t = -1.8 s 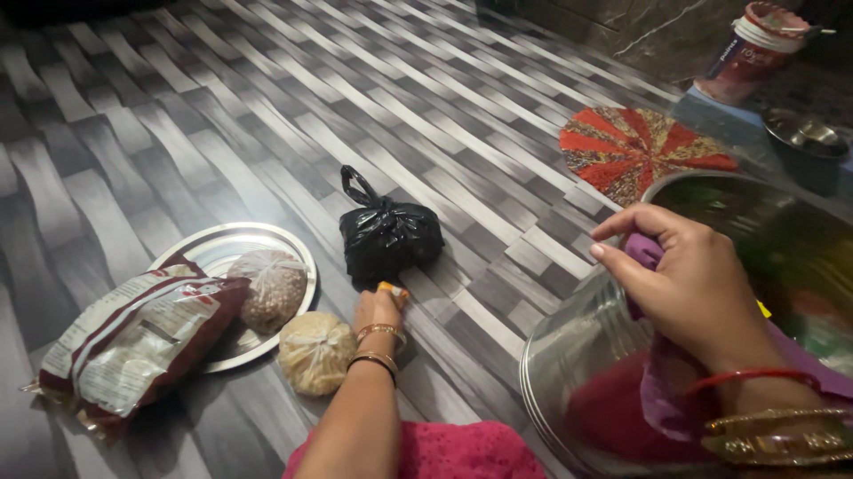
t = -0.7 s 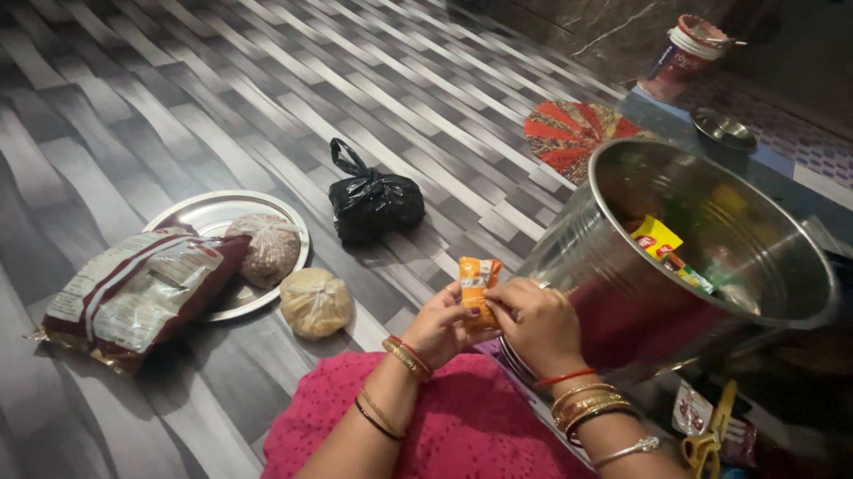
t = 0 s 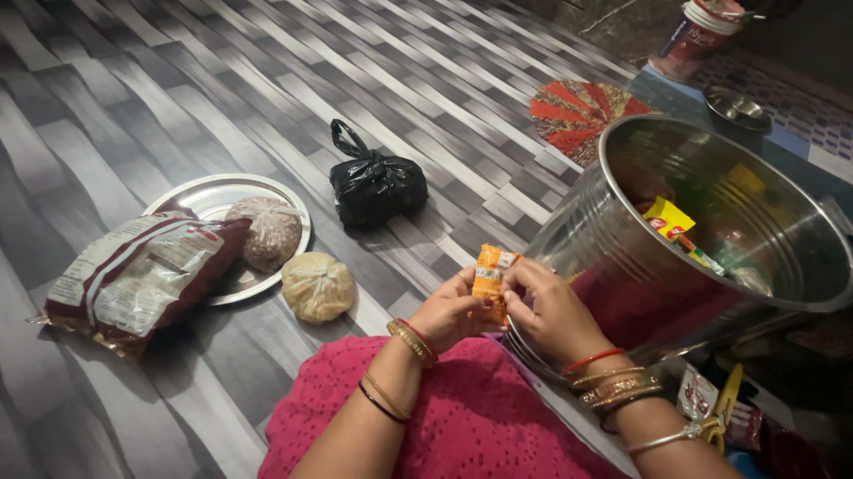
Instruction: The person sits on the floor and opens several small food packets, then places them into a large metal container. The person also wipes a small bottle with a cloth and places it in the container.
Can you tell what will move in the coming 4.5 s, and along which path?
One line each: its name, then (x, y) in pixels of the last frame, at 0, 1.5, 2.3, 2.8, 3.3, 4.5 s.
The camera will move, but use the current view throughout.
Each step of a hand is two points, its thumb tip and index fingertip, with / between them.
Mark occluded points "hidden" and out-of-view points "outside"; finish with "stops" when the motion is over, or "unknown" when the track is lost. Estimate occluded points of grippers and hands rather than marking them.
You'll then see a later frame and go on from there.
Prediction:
yellow-orange food packet: (492, 282) (432, 273) (455, 299) (465, 293) (536, 333) (650, 424)
left hand: (488, 303)/(500, 271) (428, 256)/(430, 260) (422, 260)/(461, 278) (418, 256)/(464, 257) (513, 309)/(519, 294) (654, 357)/(648, 360)
right hand: (507, 295)/(511, 293) (488, 333)/(485, 300) (493, 318)/(480, 313) (505, 298)/(507, 300) (571, 312)/(554, 320) (682, 407)/(707, 371)

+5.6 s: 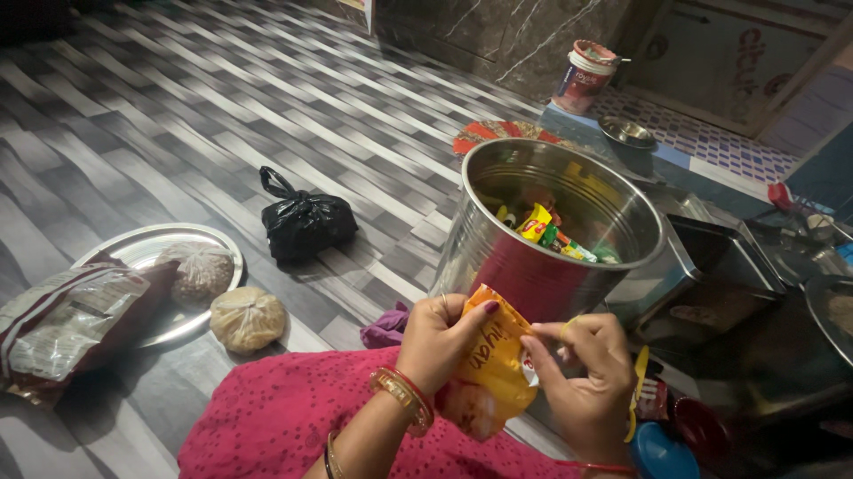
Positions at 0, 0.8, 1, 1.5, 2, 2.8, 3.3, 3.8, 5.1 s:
yellow-orange food packet: (489, 362) (488, 361) (501, 347) (505, 351) (514, 356) (500, 352) (495, 368) (499, 355) (509, 347)
left hand: (490, 304)/(485, 329) (485, 316)/(477, 334) (487, 321)/(481, 329) (490, 316)/(498, 316) (493, 311)/(499, 311) (486, 299)/(495, 300) (474, 311)/(489, 311) (500, 315)/(495, 285) (521, 307)/(543, 305)
right hand: (530, 344)/(543, 322) (540, 325)/(543, 328) (570, 308)/(564, 311) (558, 322)/(547, 311) (535, 323)/(536, 331) (537, 329)/(531, 314) (547, 335)/(534, 334) (568, 336)/(537, 310) (545, 310)/(545, 286)

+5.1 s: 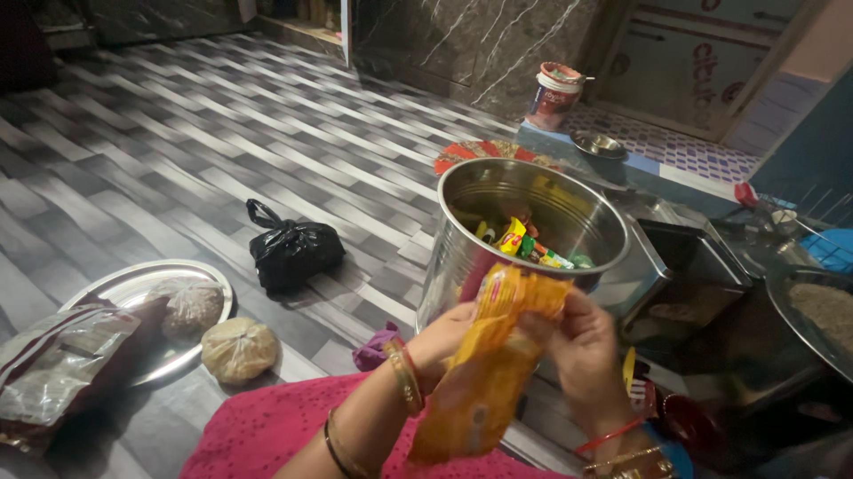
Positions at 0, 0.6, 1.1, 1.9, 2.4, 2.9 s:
yellow-orange food packet: (490, 359) (516, 292) (506, 246) (511, 201) (579, 236) (583, 297)
left hand: (500, 319)/(521, 316) (491, 323)/(495, 319) (491, 303)/(492, 290) (482, 301)/(487, 287) (464, 294)/(470, 275) (458, 306)/(466, 281)
right hand: (521, 320)/(521, 298) (553, 284)/(548, 262) (509, 322)/(497, 313) (528, 303)/(516, 285) (507, 305)/(505, 290) (521, 311)/(525, 297)

